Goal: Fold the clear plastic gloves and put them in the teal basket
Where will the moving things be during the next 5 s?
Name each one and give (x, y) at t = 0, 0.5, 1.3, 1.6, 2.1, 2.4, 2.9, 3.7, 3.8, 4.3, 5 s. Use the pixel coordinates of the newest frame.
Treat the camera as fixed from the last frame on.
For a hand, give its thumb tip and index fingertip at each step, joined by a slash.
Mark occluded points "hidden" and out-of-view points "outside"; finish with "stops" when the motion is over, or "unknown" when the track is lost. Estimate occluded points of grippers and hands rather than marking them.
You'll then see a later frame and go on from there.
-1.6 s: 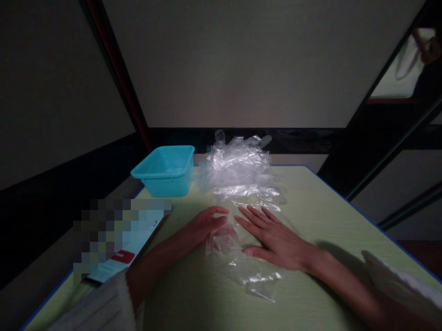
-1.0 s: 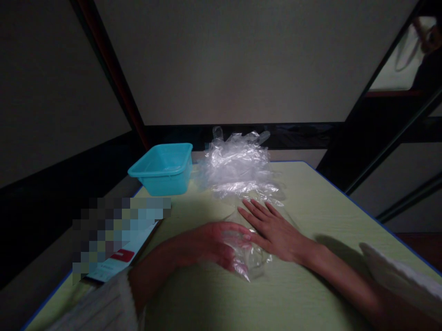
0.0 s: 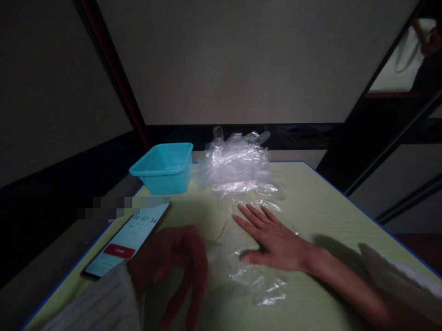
clear plastic glove: (249, 255) (244, 262) (244, 259) (243, 259) (238, 252) (241, 250) (237, 248) stops
left hand: (188, 262)/(209, 263) (241, 239)/(243, 216) (239, 244)/(232, 214) (237, 242)/(233, 210) (224, 226)/(223, 201) (230, 226)/(235, 205) (219, 221)/(218, 221) (223, 219)/(218, 203) (221, 218)/(217, 201) (206, 200)/(204, 192) (194, 210)/(200, 200)
right hand: (240, 264)/(234, 217) (239, 234)/(234, 213) (256, 222)/(255, 197) (249, 231)/(241, 203) (242, 242)/(239, 209) (242, 239)/(243, 207) unknown

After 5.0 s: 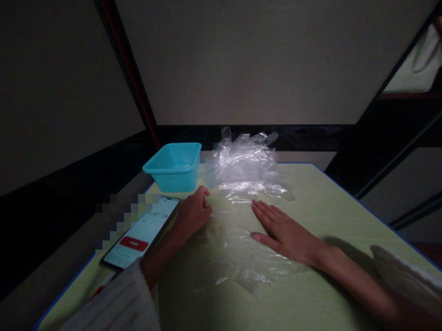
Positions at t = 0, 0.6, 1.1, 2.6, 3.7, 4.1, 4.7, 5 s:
clear plastic glove: (244, 245) (247, 256) (246, 234) (253, 246) (254, 247) (253, 253) (249, 258) (249, 260)
left hand: (203, 207)/(209, 198) (248, 238)/(251, 218) (224, 211)/(225, 199) (233, 328)/(223, 325) (272, 316)/(289, 279) (254, 250)/(258, 231) (243, 231)/(244, 213) (242, 233)/(240, 208)
right hand: (252, 240)/(252, 207) (247, 249)/(245, 213) (256, 226)/(259, 200) (262, 218)/(252, 212) (273, 212)/(258, 201) (266, 214)/(253, 205) (249, 233)/(240, 213) (246, 243)/(242, 212)

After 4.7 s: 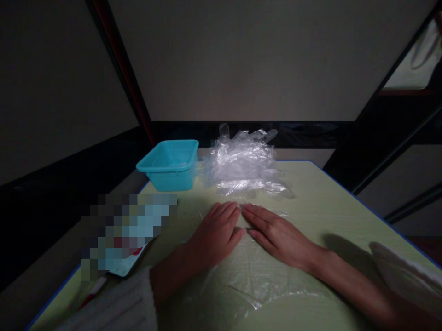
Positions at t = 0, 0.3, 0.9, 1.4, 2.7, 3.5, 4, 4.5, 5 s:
clear plastic glove: (249, 259) (249, 262) (254, 259) (247, 253) (254, 257) (255, 252) stops
left hand: (242, 232)/(243, 212) (241, 234)/(238, 207) (240, 234)/(238, 207) (225, 216)/(230, 206) (242, 247)/(255, 221) (244, 246)/(254, 229) (242, 243)/(249, 222) (246, 248)/(247, 216) (250, 254)/(248, 218)
right hand: (249, 233)/(239, 213) (246, 244)/(241, 212) (269, 230)/(262, 207) (246, 205)/(243, 200) (270, 226)/(251, 211) (283, 218)/(266, 204) (282, 221)/(262, 211) (260, 245)/(247, 210) unknown

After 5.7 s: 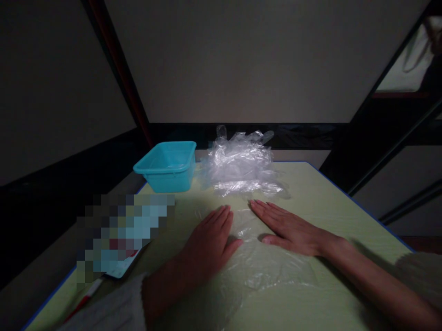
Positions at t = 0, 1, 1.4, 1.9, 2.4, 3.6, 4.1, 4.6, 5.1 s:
left hand: (239, 241)/(234, 215) (251, 256)/(246, 220) (258, 279)/(246, 229) (257, 281)/(248, 226) (257, 283)/(248, 227) (255, 329)/(262, 249) (223, 291)/(218, 308) outside outside/(207, 322)
right hand: (261, 243)/(250, 207) (255, 252)/(241, 213) (255, 276)/(238, 219) (281, 279)/(251, 219) (312, 285)/(269, 213) unknown

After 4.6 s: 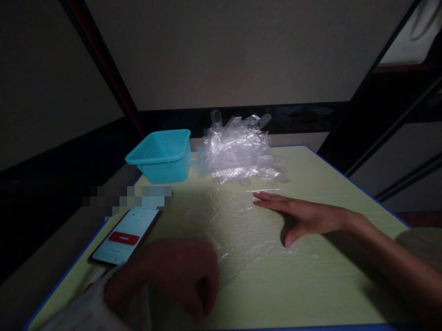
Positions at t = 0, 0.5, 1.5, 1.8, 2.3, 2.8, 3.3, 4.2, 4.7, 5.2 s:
clear plastic glove: (244, 232) (244, 231) (249, 226) (250, 225) (250, 223) (249, 225) (250, 225) (249, 229) (254, 249) (255, 250)
left hand: (195, 315)/(207, 327) (202, 314)/(210, 298) (219, 244)/(225, 250) (229, 216)/(228, 220) (220, 206)/(227, 200) (248, 244)/(247, 212) (251, 248)/(248, 215) (271, 283)/(279, 252) (264, 286)/(271, 281) (270, 300)/(289, 280)

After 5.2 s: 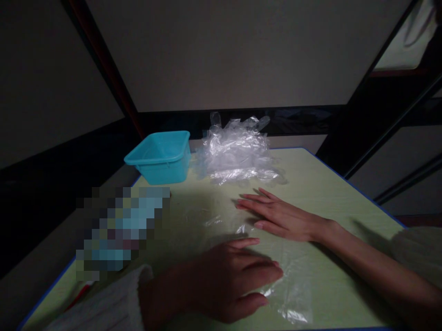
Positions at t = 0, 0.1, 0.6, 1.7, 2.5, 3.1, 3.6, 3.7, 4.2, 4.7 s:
clear plastic glove: (253, 252) (252, 253) (263, 258) (253, 255) (247, 248) (244, 238) (244, 237) (244, 236) (245, 236) (254, 246)
left hand: (267, 302)/(286, 282) (266, 303)/(286, 283) (253, 291)/(278, 275) (241, 246)/(256, 235) (232, 229)/(249, 213) (271, 304)/(289, 289) unknown
right hand: (253, 227)/(236, 204) (255, 224)/(238, 203) (265, 214)/(250, 209) (261, 212)/(245, 199) (262, 203)/(249, 191) (262, 206)/(246, 194) (252, 207)/(239, 192) (252, 206)/(240, 191) (255, 203)/(243, 187) (255, 221)/(240, 196)

